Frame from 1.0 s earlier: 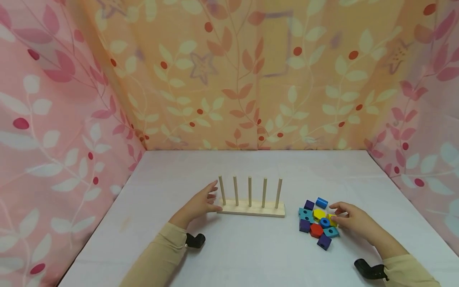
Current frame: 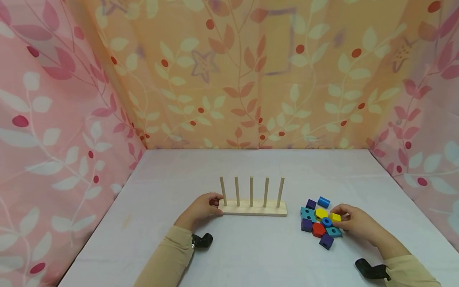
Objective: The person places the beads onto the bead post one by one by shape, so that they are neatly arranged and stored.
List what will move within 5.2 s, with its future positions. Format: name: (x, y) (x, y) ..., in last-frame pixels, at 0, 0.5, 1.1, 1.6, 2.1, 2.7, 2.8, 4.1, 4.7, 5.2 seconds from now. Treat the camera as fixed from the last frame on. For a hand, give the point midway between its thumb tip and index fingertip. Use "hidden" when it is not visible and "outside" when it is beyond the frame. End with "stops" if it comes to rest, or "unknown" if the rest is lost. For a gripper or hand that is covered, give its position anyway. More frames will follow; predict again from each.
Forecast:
yellow hexagonal bead: (336, 218) (337, 211) (319, 193) (297, 171) (268, 165) (235, 167) (233, 166) (219, 171) (222, 176) (222, 185)
right hand: (331, 221) (333, 213) (316, 193) (296, 170) (266, 165) (232, 168) (228, 166) (216, 173) (220, 174) (222, 185)

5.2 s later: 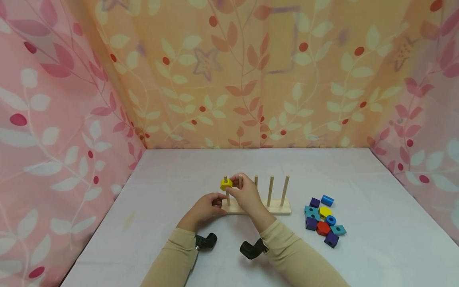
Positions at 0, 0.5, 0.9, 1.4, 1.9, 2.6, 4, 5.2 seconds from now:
yellow hexagonal bead: (226, 184) (227, 197) (228, 201) stops
right hand: (227, 185) (229, 197) (230, 201) (231, 202) (231, 199) (242, 197) (322, 225) (320, 228)

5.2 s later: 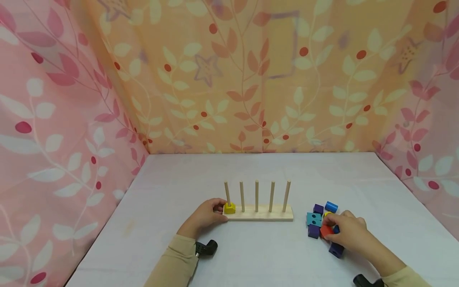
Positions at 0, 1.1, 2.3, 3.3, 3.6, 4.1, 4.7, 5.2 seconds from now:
red hexagonal bead: (326, 232) (310, 197) (229, 173) (225, 180) (226, 185) (227, 194) (228, 201) (228, 202)
right hand: (324, 235) (311, 197) (229, 173) (224, 177) (229, 180) (229, 194) (230, 202) (232, 198)

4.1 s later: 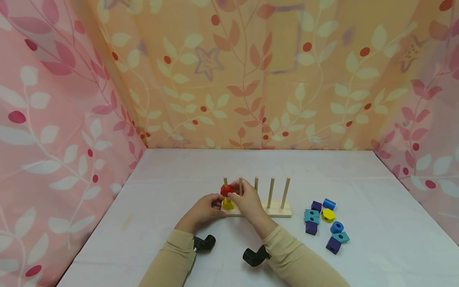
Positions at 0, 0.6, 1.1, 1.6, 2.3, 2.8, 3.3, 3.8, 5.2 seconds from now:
yellow hexagonal bead: (328, 214) (328, 214) (328, 214) (328, 214) (328, 214) (328, 214) (327, 216) (327, 217) (300, 176)
right hand: (228, 190) (229, 198) (232, 195) (245, 197) (290, 193) (319, 196) (326, 215) (327, 219) (298, 176)

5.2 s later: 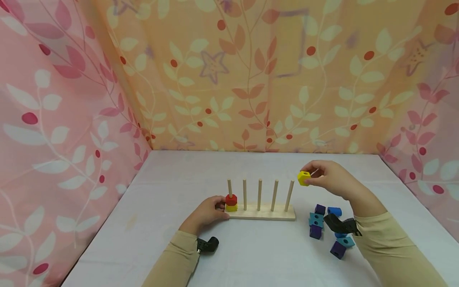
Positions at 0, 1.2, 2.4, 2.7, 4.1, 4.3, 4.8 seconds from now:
yellow hexagonal bead: (304, 178) (231, 172) (230, 189) (230, 194) stops
right hand: (302, 179) (229, 172) (233, 185) (232, 193) (245, 181) (253, 184) (288, 182)

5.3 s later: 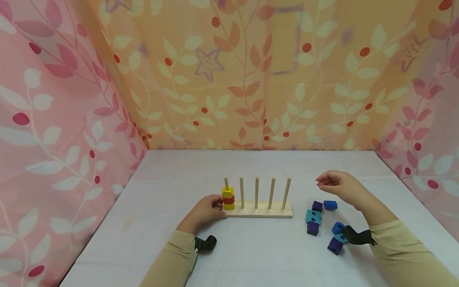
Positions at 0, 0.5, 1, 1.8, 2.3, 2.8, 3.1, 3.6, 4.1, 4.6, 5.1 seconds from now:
blue cylindrical bead: (330, 205) (330, 205) (330, 205) (321, 183) (289, 162) (252, 167) (243, 171) (241, 176) (242, 181) (242, 187) (242, 196)
right hand: (318, 185) (329, 200) (327, 208) (319, 187) (287, 164) (251, 170) (240, 173) (240, 177) (242, 180) (242, 186) (242, 198)

